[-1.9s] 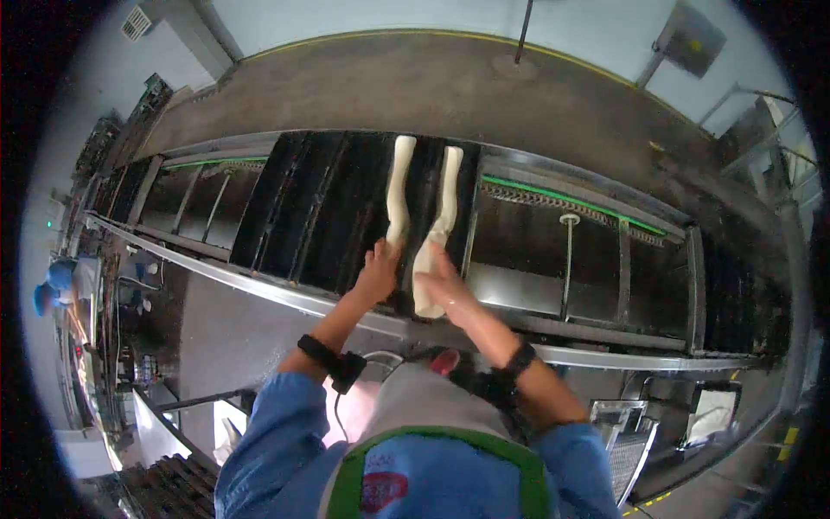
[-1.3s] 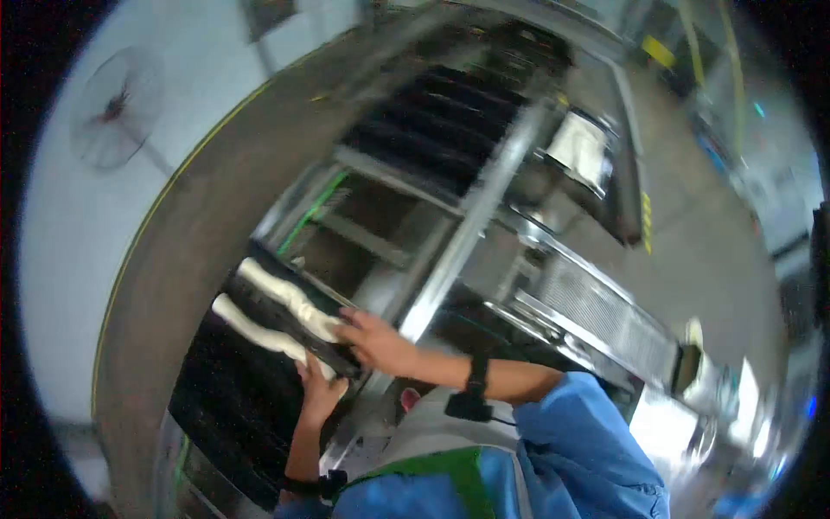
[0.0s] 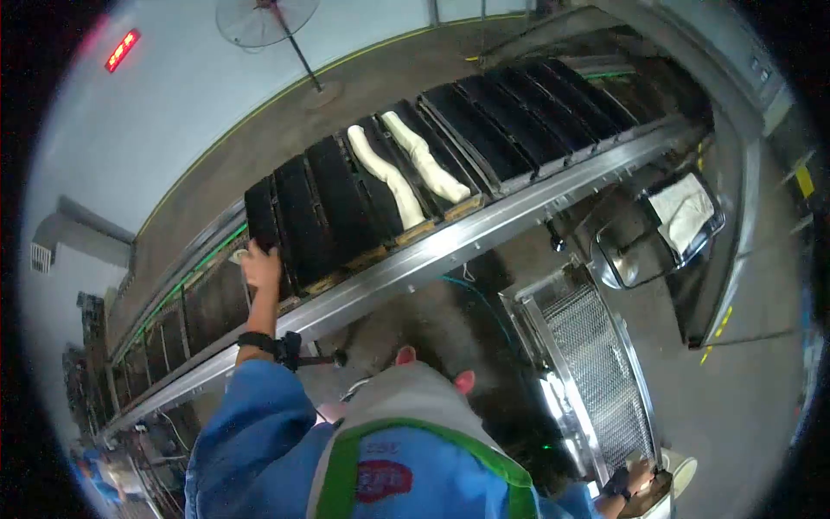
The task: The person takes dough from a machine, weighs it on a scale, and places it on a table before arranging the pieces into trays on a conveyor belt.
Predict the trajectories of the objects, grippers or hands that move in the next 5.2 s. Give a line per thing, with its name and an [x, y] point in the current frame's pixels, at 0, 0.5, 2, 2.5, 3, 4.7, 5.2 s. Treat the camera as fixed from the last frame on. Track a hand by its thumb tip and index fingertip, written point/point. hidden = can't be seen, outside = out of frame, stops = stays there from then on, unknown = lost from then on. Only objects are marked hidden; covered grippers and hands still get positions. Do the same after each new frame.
long dough log: [658, 458] [679, 415] [289, 211] [278, 210] [301, 216] [271, 240] [271, 240]
long dough log: hidden hidden [671, 469] [656, 459] [631, 440] [255, 236] [237, 247]
long dough log: hidden hidden hidden hidden hidden [650, 464] [640, 391]
black five-slot baking tray: [357, 195] [352, 204] [303, 220] stops
left hand: [280, 245]/[259, 237] [272, 266]/[256, 270] [309, 227]/[295, 213] [289, 261]/[290, 248] [323, 269]/[322, 257] [265, 269]/[268, 256] [245, 301]/[245, 297]
right hand: [641, 468]/[638, 469] [686, 440]/[695, 424] [612, 423]/[616, 418] [658, 453]/[659, 450] [656, 448]/[674, 444] [636, 444]/[638, 454] [680, 438]/[685, 435]

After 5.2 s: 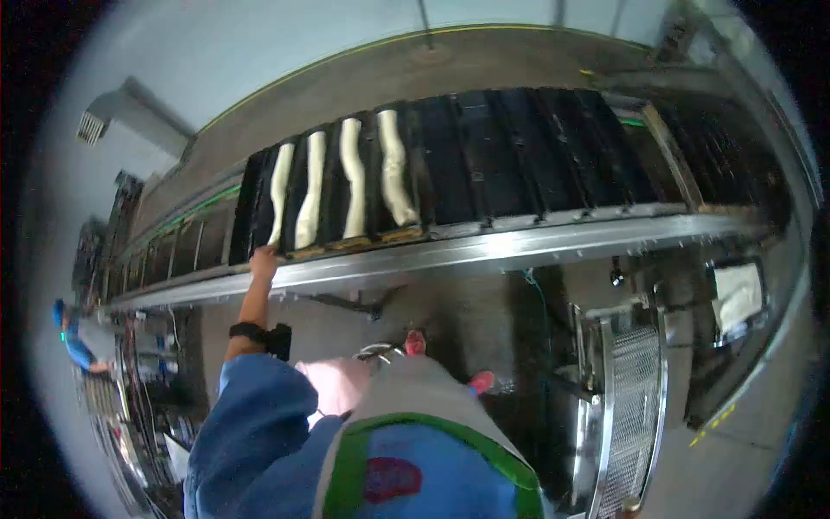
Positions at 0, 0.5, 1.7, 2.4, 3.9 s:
long dough log: [279, 195] [254, 208] [223, 206] [223, 206] hidden
long dough log: [637, 458] [642, 236] [219, 216] [205, 206] hidden
long dough log: hidden hidden hidden [643, 511] outside
left hand: [274, 252]/[275, 247] [266, 254]/[268, 255] [222, 237]/[220, 227] [272, 184]/[279, 180] [659, 319]/[659, 320]
right hand: [651, 513]/[656, 510] [668, 294]/[677, 260] [387, 227]/[389, 228] [525, 307]/[523, 300] outside

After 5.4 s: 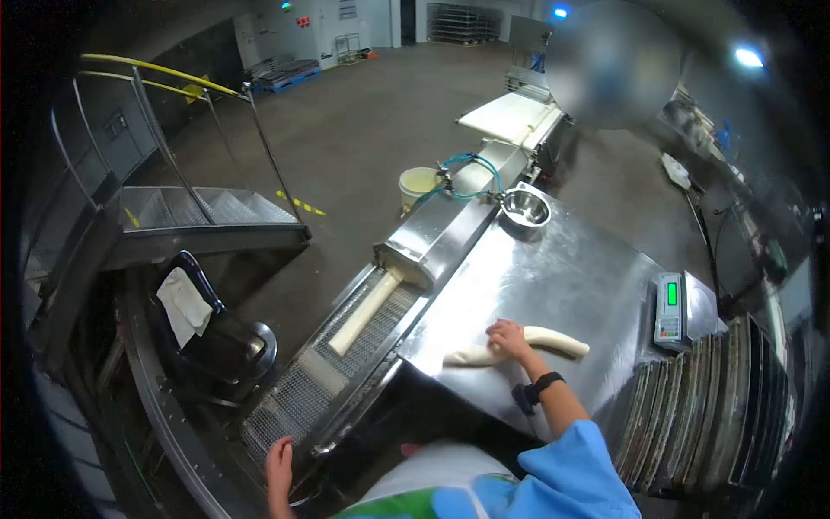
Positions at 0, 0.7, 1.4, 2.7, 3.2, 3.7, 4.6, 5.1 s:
long dough log: [519, 341] [539, 363] [499, 296] [697, 291] [701, 305] [594, 316] [314, 440] outside
long dough log: [364, 313] [364, 313] [364, 313] [288, 357] [487, 299] [491, 330] stops
long dough log: hidden hidden [404, 290] [404, 290] [404, 290] [354, 325] outside outside
left hand: [288, 448]/[289, 441] [325, 399]/[322, 382] [480, 311]/[476, 293] [295, 364]/[278, 347] [496, 300]/[501, 299] [372, 331]/[359, 315] outside outside
right hand: [494, 338]/[489, 338] [540, 359]/[554, 337] [499, 326]/[506, 285] [702, 281]/[715, 274] [689, 307]/[698, 305] [589, 368]/[597, 349] [345, 420]/[334, 389] outside

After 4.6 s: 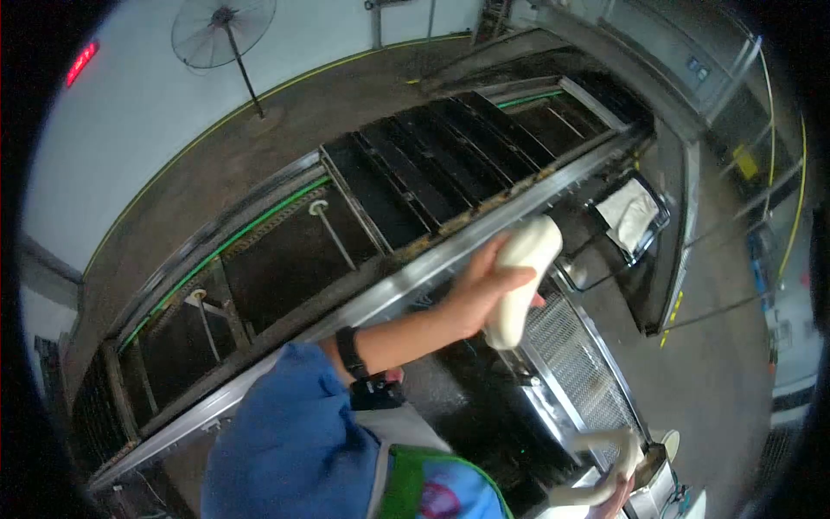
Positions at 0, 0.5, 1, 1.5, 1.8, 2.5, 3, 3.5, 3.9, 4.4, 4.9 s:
long dough log: [620, 467] [360, 182] [334, 190] [350, 185] [366, 178] stops
long dough log: outside outside outside outside outside outside [625, 313] [438, 157] [438, 157] [438, 157] [440, 150]
long dough log: [523, 275] [333, 208] [311, 216] [318, 227] [369, 203] [323, 208] stops
long dough log: hidden [596, 399] [596, 399] [596, 399] [596, 399] [631, 390] [423, 118] [402, 171] [391, 175] [401, 159] [414, 160]
long dough log: hidden hidden hidden hidden [660, 444] [660, 444] [660, 444] [660, 444] [635, 363] [655, 275] [600, 73]
left hand: [535, 278]/[528, 244] [361, 229]/[347, 222] [330, 239]/[316, 211] [347, 241]/[331, 216] [413, 228]/[405, 199] [591, 372]/[592, 360] [456, 148]/[463, 142] [424, 205]/[400, 191] [391, 207]/[387, 184] [409, 194]/[403, 176] [442, 188]/[441, 185]
right hand: [611, 477]/[630, 466] [395, 210]/[404, 192] [371, 238]/[365, 218] [380, 236]/[382, 228] [543, 378]/[553, 366] outside [643, 396]/[646, 380] [517, 239]/[522, 215] [639, 380]/[649, 373] [661, 289]/[659, 287] [583, 121]/[567, 119]

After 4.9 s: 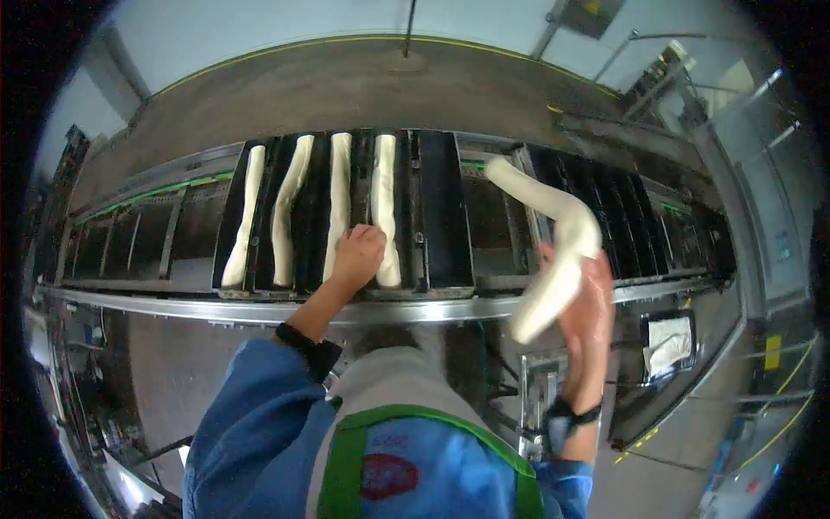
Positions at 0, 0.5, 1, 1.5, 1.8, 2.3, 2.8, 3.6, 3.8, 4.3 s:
long dough log: [384, 208] [405, 213] [405, 213] [405, 213] hidden hidden hidden hidden hidden hidden
long dough log: [571, 231] [471, 210] [457, 223] [457, 223] hidden hidden hidden hidden hidden hidden
long dough log: hidden hidden [618, 488] [589, 489] [592, 486] outside outside outside stops
left hand: [382, 248]/[382, 243] [446, 252]/[451, 238] [562, 286]/[568, 278] [572, 360]/[578, 356] [587, 380]/[592, 377] [592, 474]/[592, 474] [590, 484]/[591, 485] [583, 463]/[584, 461] [579, 464]/[579, 462] [570, 455]/[573, 453]
right hand: [585, 264]/[574, 242] [582, 336]/[579, 325] [591, 426]/[589, 424] [579, 462]/[594, 461] [591, 456]/[602, 454] outside outside outside outside [569, 482]/[582, 481]

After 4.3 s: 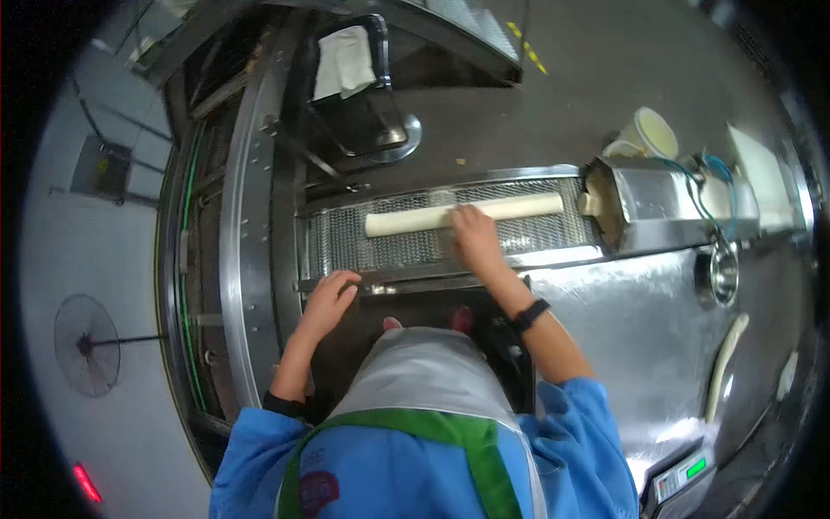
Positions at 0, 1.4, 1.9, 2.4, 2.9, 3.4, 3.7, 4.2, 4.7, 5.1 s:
long dough log: [463, 214] [729, 390] [720, 356] [712, 362] [712, 362] hidden hidden hidden hidden hidden
long dough log: [587, 204] [587, 204] [500, 210] [473, 215] [433, 217] [386, 227] [336, 236] [126, 373] [182, 375] [182, 387]
long dough log: hidden hidden hidden hidden [572, 207] [572, 207] [571, 203] [397, 137] [201, 303] [206, 322]
left hand: [353, 290]/[356, 280] [389, 262]/[394, 245] [427, 234]/[423, 209] [393, 236]/[384, 212] [378, 238]/[376, 214] [376, 241]/[363, 220] [323, 243]/[332, 234] [140, 334]/[142, 315] [210, 344]/[200, 347] [213, 369]/[199, 362]
right hand: [458, 238]/[454, 215] [771, 424]/[784, 410] [715, 354]/[726, 341] [555, 241]/[558, 214] [518, 214]/[514, 187] [568, 208]/[568, 190] [514, 220]/[503, 197] [233, 189]/[240, 140] [212, 338]/[200, 328] [205, 348]/[192, 344]

